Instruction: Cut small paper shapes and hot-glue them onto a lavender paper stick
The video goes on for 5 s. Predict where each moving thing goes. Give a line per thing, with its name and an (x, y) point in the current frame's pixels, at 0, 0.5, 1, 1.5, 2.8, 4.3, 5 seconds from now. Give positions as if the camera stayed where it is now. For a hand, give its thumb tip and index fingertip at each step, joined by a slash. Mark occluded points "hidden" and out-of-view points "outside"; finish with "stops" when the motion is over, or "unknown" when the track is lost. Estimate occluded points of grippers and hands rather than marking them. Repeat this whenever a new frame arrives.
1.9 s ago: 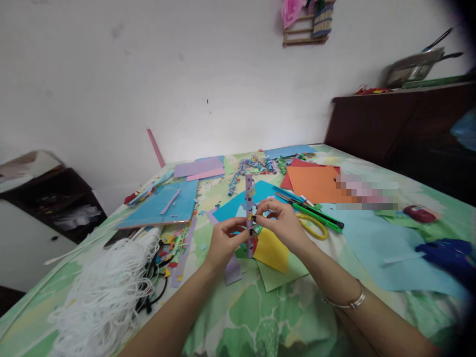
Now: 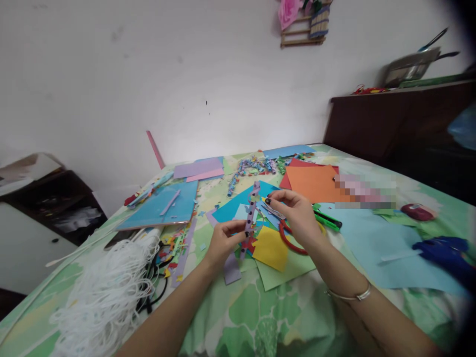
decorated lavender paper stick: (251, 218) (257, 221) (259, 221) (257, 233) (246, 241) (215, 257) (218, 254)
left hand: (250, 235)/(253, 225) (255, 239)/(253, 227) (257, 240)/(255, 229) (246, 219)/(248, 211) (262, 203)/(261, 199) (230, 211)/(230, 209) (231, 210)/(231, 209)
right hand: (269, 201)/(272, 202) (279, 194)/(282, 195) (279, 194)/(283, 196) (275, 197)/(280, 200) (267, 203)/(268, 204) (288, 228)/(285, 226) (251, 234)/(247, 240)

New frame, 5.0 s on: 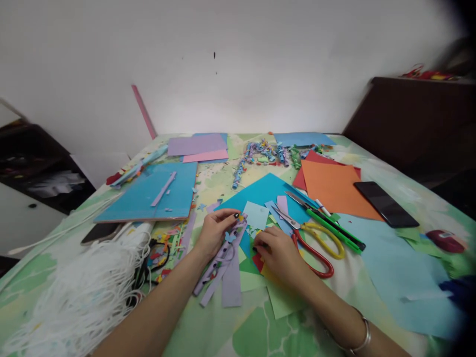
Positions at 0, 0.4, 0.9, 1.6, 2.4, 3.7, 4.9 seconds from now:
small yellow paper cutout: hidden hidden (277, 235) (276, 243) (273, 244) (275, 240) (322, 308)
left hand: (241, 216)/(240, 213) (235, 213)/(237, 209) (272, 236)/(274, 231) (275, 247)/(276, 246) (270, 244)/(272, 246) (271, 246)/(270, 242) (269, 281)/(270, 266)
right hand: (261, 245)/(255, 251) (268, 241)/(260, 246) (288, 240)/(285, 244) (282, 246)/(276, 245) (280, 246)/(277, 249) (280, 240)/(279, 244) (323, 301)/(320, 306)

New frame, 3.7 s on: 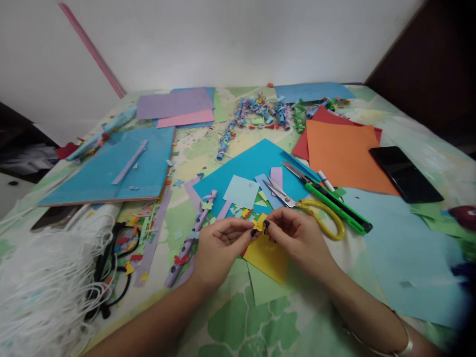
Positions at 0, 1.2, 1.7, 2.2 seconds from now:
small yellow paper cutout: (260, 224) (310, 304) (272, 302) (248, 300)
left hand: (254, 232)/(254, 227) (252, 268)/(255, 251) (219, 308)/(228, 304) outside/(179, 356)
right hand: (267, 224)/(265, 228) (312, 298)/(308, 299) (281, 301)/(276, 305) (270, 337)/(255, 332)

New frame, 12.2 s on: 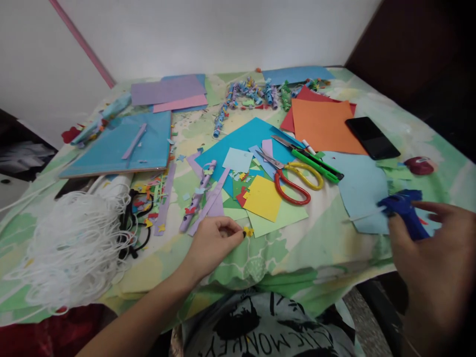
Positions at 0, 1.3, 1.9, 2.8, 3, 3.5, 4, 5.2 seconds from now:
left hand: (243, 235)/(243, 238) (230, 242)/(238, 236) (232, 246)/(241, 237) stops

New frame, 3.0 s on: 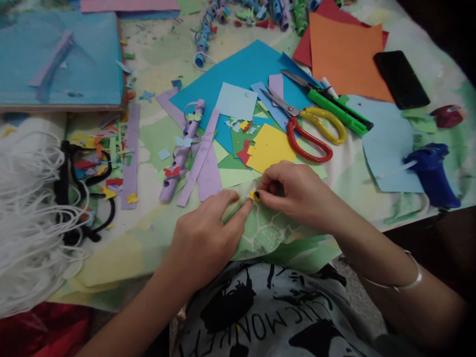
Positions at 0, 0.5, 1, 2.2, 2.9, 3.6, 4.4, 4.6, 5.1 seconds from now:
decorated lavender paper stick: (183, 150) (183, 150) (183, 150) (183, 150) (183, 150) (248, 119) (267, 120) (279, 127) (278, 149)
small yellow paper cutout: (253, 195) (253, 195) (252, 195) (254, 195) (261, 189) (285, 188) (292, 192) (290, 193) hidden
left hand: (238, 217)/(251, 204) (240, 216)/(251, 203) (238, 216)/(251, 202) (242, 218)/(254, 201) (177, 184)/(161, 160) (247, 184)/(234, 175) (294, 180)/(283, 177) (289, 187)/(281, 191) (274, 184)/(255, 189)
right hand: (263, 193)/(265, 198) (262, 194)/(265, 200) (261, 193)/(266, 198) (266, 196)/(264, 202) (275, 190)/(272, 194) (297, 188)/(298, 189) (304, 195)/(309, 200) (301, 195)/(304, 200) (305, 189)/(306, 192)

